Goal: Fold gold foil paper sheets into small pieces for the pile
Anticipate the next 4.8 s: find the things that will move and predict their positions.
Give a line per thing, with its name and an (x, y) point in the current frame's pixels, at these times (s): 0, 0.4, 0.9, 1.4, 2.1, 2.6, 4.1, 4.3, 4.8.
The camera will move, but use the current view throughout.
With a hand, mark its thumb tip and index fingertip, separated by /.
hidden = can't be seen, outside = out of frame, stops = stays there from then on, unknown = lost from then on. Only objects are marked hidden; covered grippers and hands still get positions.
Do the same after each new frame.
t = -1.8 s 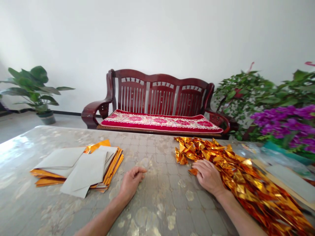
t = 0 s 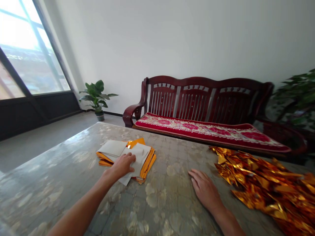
gold foil paper sheet with white back: (131, 159) (132, 160) (139, 165) (175, 180) (179, 172) stops
left hand: (132, 170)/(134, 163) (132, 163)/(132, 167) (138, 164)/(138, 167) (174, 180)/(174, 182) (173, 181)/(171, 185) (172, 180)/(170, 184) (170, 180)/(167, 184) stops
right hand: (194, 178)/(188, 173) (194, 178)/(188, 173) (194, 180)/(187, 172) (188, 188)/(178, 185) (188, 185)/(185, 185) (189, 182)/(188, 187) (186, 182)/(190, 189) stops

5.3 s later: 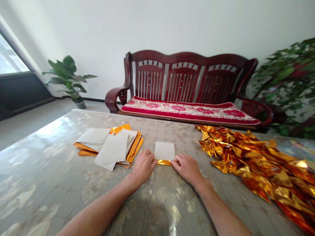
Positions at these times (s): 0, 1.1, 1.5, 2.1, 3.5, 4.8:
gold foil paper sheet with white back: (164, 153) (165, 153) (165, 153) (165, 152) (157, 157) (164, 153)
left hand: (156, 160)/(154, 164) (156, 159)/(151, 161) (157, 160)/(156, 158) (160, 171)/(162, 168) (163, 177)/(167, 177) (162, 161)/(161, 164)
right hand: (173, 160)/(177, 166) (174, 161)/(176, 165) (173, 161)/(176, 163) (169, 166)/(165, 165) (172, 159)/(172, 161) (172, 162)/(172, 164)

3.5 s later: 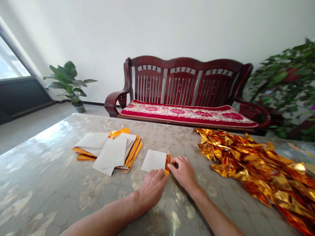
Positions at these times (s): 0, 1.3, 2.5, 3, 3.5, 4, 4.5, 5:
gold foil paper sheet with white back: (156, 161) (163, 156) stops
left hand: (163, 181)/(166, 182) (160, 165)/(160, 168) (156, 162)/(153, 168) (155, 161)/(152, 164) (156, 161)/(151, 165) (156, 162)/(152, 165) (157, 162)/(152, 165) (158, 163)/(160, 159)

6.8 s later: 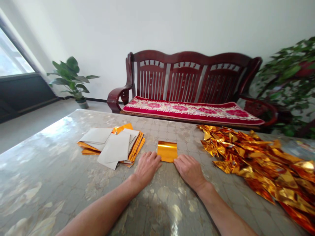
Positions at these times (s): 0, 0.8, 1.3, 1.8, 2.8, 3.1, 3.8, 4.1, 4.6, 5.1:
left hand: (161, 164)/(158, 162) (158, 153)/(158, 156) (167, 167)/(172, 163) (166, 166)/(170, 159) (163, 162)/(161, 166) (161, 161)/(159, 163) (160, 157)/(155, 160) stops
right hand: (175, 161)/(177, 165) (181, 158)/(180, 157) (172, 157)/(171, 159) (179, 162)/(173, 159) (173, 165)/(172, 167) (173, 164)/(173, 166) (174, 161)/(175, 164) stops

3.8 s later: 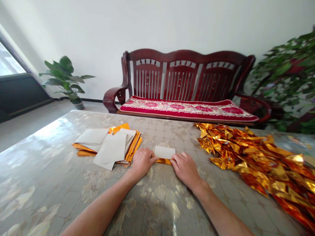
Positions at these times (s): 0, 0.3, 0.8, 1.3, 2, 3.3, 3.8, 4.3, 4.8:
gold foil paper sheet with white back: (164, 155) (164, 155) (164, 155) (164, 155) (164, 153) (164, 155) (166, 162) (164, 164) (164, 165)
left hand: (157, 156)/(152, 159) (158, 156)/(152, 159) (158, 157)/(152, 158) (158, 157)/(152, 158) (160, 165)/(162, 165) (154, 171)/(161, 162) (157, 158)/(161, 157) (158, 158)/(162, 153) (158, 158)/(162, 155)
right hand: (172, 160)/(173, 162) (171, 159)/(173, 162) (172, 160)/(172, 161) (172, 160)/(172, 161) (168, 162)/(167, 163) (183, 165)/(171, 160) (168, 178)/(161, 178) (173, 168)/(160, 164) (172, 166)/(161, 162)

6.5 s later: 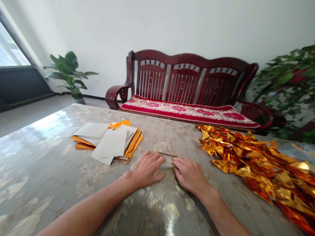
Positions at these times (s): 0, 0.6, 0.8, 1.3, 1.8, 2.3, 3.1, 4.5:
left hand: (164, 174)/(165, 163) (156, 160)/(162, 160) (158, 163)/(161, 161) (161, 157)/(160, 160) (157, 155)/(155, 157) (156, 154)/(155, 157) stops
right hand: (176, 167)/(172, 165) (178, 169)/(172, 161) (175, 168)/(172, 161) (175, 159)/(174, 161) (174, 159)/(174, 162) (175, 157)/(173, 161) (174, 157)/(174, 161) (174, 158)/(174, 156)

